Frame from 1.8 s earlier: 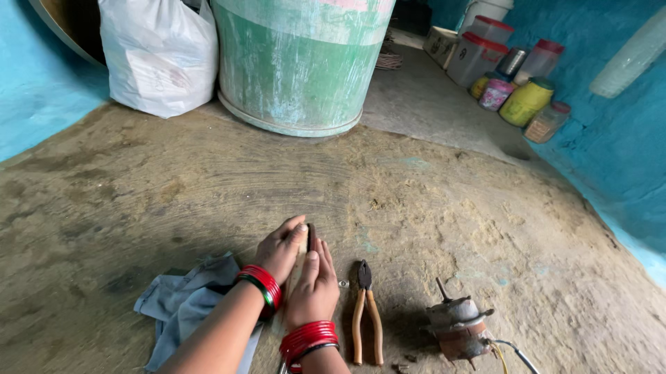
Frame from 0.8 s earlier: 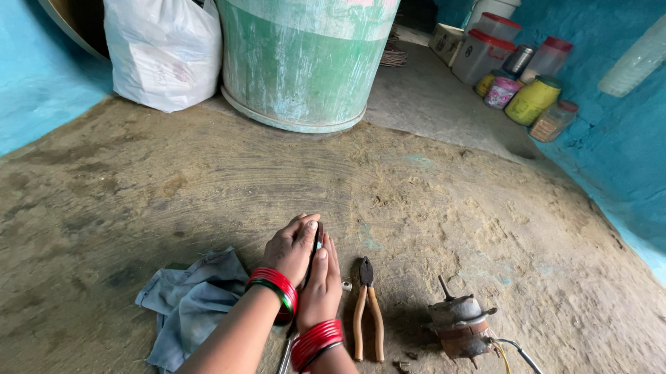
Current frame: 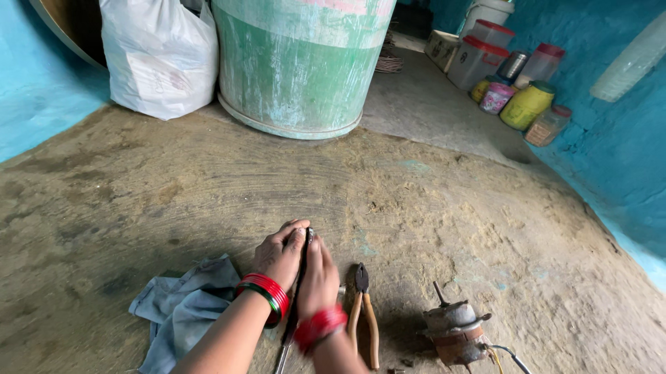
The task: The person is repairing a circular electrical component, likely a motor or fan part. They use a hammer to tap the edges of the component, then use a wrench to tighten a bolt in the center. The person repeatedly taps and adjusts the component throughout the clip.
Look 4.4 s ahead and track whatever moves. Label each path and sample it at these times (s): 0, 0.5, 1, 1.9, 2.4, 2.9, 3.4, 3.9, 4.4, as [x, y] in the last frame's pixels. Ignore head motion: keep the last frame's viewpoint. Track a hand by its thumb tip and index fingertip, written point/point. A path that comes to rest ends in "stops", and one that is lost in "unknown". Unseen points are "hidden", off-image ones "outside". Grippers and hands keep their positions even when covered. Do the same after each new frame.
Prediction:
round maroon and cream fan motor housing: [299, 270] [295, 269] [301, 270] [294, 261] [298, 264] [306, 274] [326, 280] [344, 278] [291, 276]
left hand: [302, 229]/[305, 223] [303, 225]/[307, 221] [304, 229]/[307, 223] [294, 213]/[295, 210] [299, 223]/[298, 219] [317, 228]/[310, 224] [379, 258]/[376, 251] [365, 252]/[360, 238] [283, 243]/[282, 221]
right hand: [318, 243]/[316, 235] [317, 233]/[312, 237] [316, 253]/[318, 237] [306, 223]/[306, 223] [313, 221]/[303, 228] [309, 284]/[329, 258] [372, 278]/[361, 273] [361, 271]/[358, 257] [327, 283]/[331, 270]

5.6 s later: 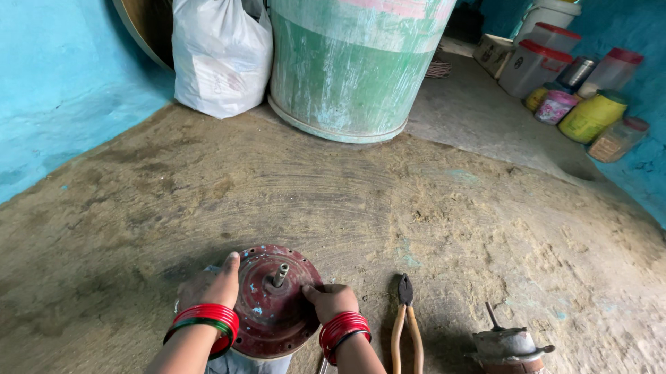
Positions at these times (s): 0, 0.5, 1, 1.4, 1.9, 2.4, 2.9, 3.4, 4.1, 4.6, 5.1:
round maroon and cream fan motor housing: [271, 299] [335, 321] [373, 347] [361, 340] [366, 337] [373, 333] [392, 305] [381, 304] [373, 314] [368, 308] [364, 305]
left hand: [235, 252]/[217, 284] [283, 264]/[280, 304] [358, 274]/[359, 287] [328, 295]/[308, 297] [344, 287]/[321, 300] [340, 273]/[322, 306] [347, 268]/[336, 278] [372, 262]/[348, 251] [332, 283]/[333, 281] [339, 310]/[349, 272] [341, 280]/[344, 266]
right hand: [305, 287]/[314, 291] [364, 320]/[377, 318] [413, 324]/[426, 295] [410, 362]/[415, 342] [409, 353]/[409, 347] [410, 356]/[427, 330] [428, 342]/[452, 310] [401, 355]/[407, 309] [403, 271]/[394, 249] [397, 265]/[391, 246] [391, 258]/[388, 242]

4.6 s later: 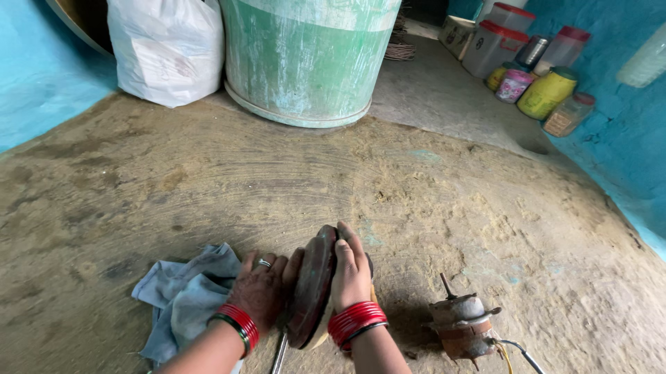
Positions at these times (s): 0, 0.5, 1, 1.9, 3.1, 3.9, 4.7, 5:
round maroon and cream fan motor housing: [317, 287] [313, 284] [318, 272] [333, 270] [315, 251] [304, 259] [310, 255] [322, 251]
left hand: [288, 290]/[298, 253] [290, 261]/[294, 247] [316, 239]/[322, 221] [362, 219]/[356, 227] [308, 218]/[317, 217] [298, 222]/[308, 218] [308, 212]/[316, 218] [320, 207]/[324, 221]
right hand: [343, 242]/[339, 224] [339, 235]/[338, 220] [337, 229]/[336, 218] [359, 236]/[357, 228] [315, 235]/[324, 216] [319, 204]/[326, 193] [322, 211]/[333, 190] [297, 302]/[305, 255]

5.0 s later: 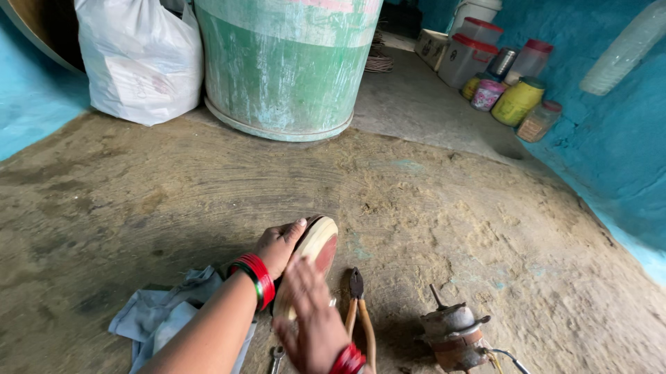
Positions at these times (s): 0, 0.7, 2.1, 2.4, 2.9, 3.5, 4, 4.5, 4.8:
round maroon and cream fan motor housing: [308, 265] [315, 268] [304, 260] [295, 262] [291, 261] [301, 262] [305, 272] [317, 265] [313, 269]
left hand: [304, 220]/[309, 234] [322, 222]/[324, 233] [303, 212]/[303, 223] [282, 213]/[286, 222] [293, 214]/[295, 226] [294, 217]/[298, 227] [323, 226]/[321, 236] [322, 229]/[322, 231] [314, 236]/[319, 230]
right hand: [283, 321]/[290, 271] [326, 275]/[338, 214] [302, 344]/[273, 312] [342, 303]/[328, 263] [326, 261]/[319, 208] [301, 330]/[285, 319] [318, 251]/[335, 222] [331, 244]/[347, 223] [353, 245]/[332, 241]

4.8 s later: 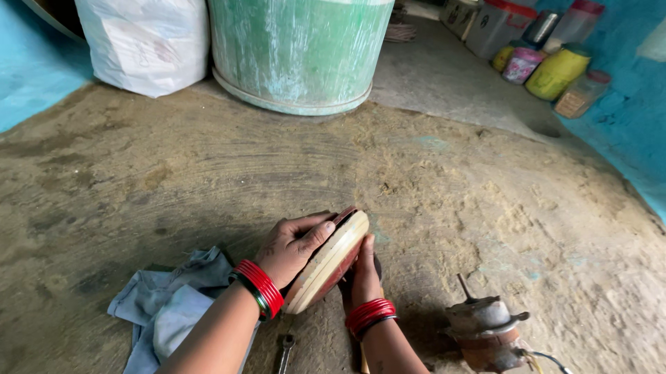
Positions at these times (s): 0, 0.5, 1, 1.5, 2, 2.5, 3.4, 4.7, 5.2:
round maroon and cream fan motor housing: [328, 261] [324, 264] [332, 280] [330, 284] [329, 295] [329, 297] [333, 288] [334, 303] [344, 297]
left hand: [330, 226]/[335, 217] [320, 236]/[327, 215] [338, 234]/[344, 226] [335, 238]/[342, 236] [331, 264]/[334, 248] [326, 268]/[330, 245] [323, 263]/[309, 247] [315, 262]/[323, 233] [338, 252]/[344, 231]
right hand: [373, 235]/[349, 229] [370, 223]/[345, 218] [344, 227]/[349, 206] [344, 251]/[356, 219] [333, 297]/[346, 252] [339, 285]/[347, 247] [313, 289]/[373, 245] [368, 313]/[383, 306] [369, 322]/[386, 321]

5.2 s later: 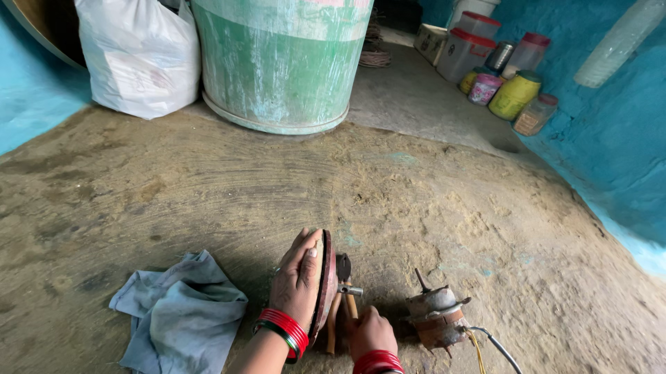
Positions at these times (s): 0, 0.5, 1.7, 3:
pliers with tan handles: [343, 301] [349, 303] [349, 295] [370, 278]
left hand: [311, 249]/[318, 232] [316, 244]/[325, 238] [323, 242]/[334, 232] [325, 239]/[333, 231]
right hand: [344, 317]/[360, 316] [332, 329]/[350, 328] [361, 338]/[357, 348] [366, 340]/[358, 340]

